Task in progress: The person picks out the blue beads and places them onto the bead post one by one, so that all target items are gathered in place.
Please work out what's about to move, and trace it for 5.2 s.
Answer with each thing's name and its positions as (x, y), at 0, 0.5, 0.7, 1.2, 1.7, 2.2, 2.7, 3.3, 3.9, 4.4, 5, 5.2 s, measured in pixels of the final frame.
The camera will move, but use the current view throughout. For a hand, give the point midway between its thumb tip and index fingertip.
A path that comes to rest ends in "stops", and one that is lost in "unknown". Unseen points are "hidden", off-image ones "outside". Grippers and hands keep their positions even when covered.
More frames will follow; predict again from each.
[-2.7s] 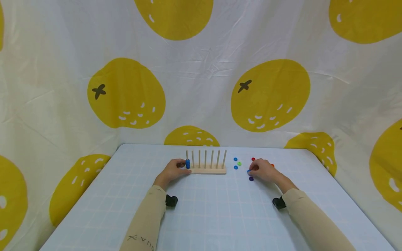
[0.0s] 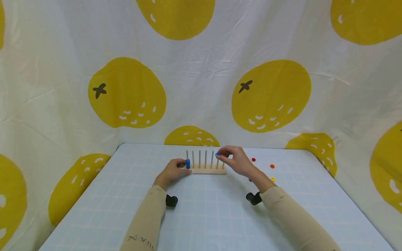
blue bead: (217, 154) (211, 153) (208, 152) (198, 149) (191, 149) (188, 149) (187, 150) (187, 153) (187, 152) (188, 159) stops
right hand: (217, 158) (209, 156) (206, 155) (197, 153) (189, 151) (186, 151) (186, 152) (186, 155) (186, 155) (186, 154) (192, 149) (199, 148)

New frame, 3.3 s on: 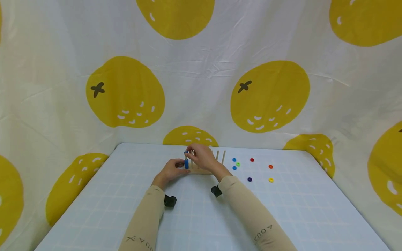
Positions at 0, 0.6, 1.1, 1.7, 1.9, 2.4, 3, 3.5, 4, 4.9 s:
right hand: (184, 155) (184, 155) (184, 154) (190, 149) (197, 148) (218, 148) (234, 152) (237, 157) (234, 160) (233, 157)

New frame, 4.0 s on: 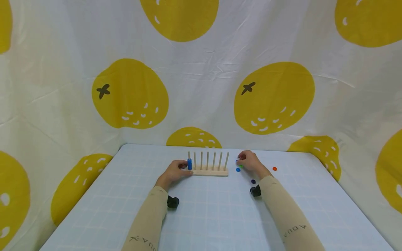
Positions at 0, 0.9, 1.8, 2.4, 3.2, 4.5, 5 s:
blue bead: (237, 161) (237, 157) (237, 152) (238, 152) (230, 151) (210, 151) (202, 150)
right hand: (238, 161) (237, 158) (236, 154) (236, 154) (229, 153) (208, 154) (200, 153)

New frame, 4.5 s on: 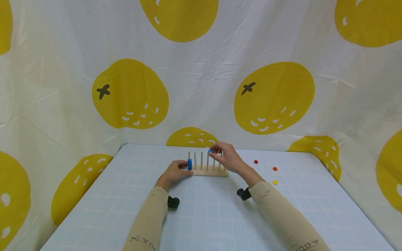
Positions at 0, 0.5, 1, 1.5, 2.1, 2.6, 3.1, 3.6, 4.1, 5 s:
blue bead: (210, 151) (202, 150) (191, 151) (189, 151) (189, 154) (189, 154) (189, 158) stops
right hand: (208, 154) (200, 153) (188, 153) (187, 154) (187, 156) (187, 156) (188, 156) (192, 154) (207, 153) (231, 160)

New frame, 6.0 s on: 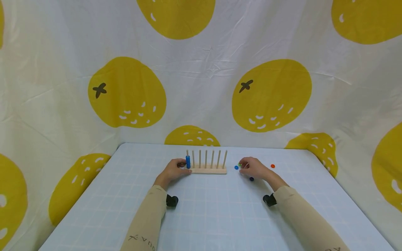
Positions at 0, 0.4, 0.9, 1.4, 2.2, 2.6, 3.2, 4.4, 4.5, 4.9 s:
blue bead: (236, 167) (236, 167) (236, 168) (236, 169) (232, 164) (230, 161) (223, 159) (203, 151) (202, 151) (198, 148)
right hand: (239, 170) (238, 171) (237, 170) (237, 172) (233, 167) (229, 164) (222, 162) (201, 154) (200, 153) (196, 151)

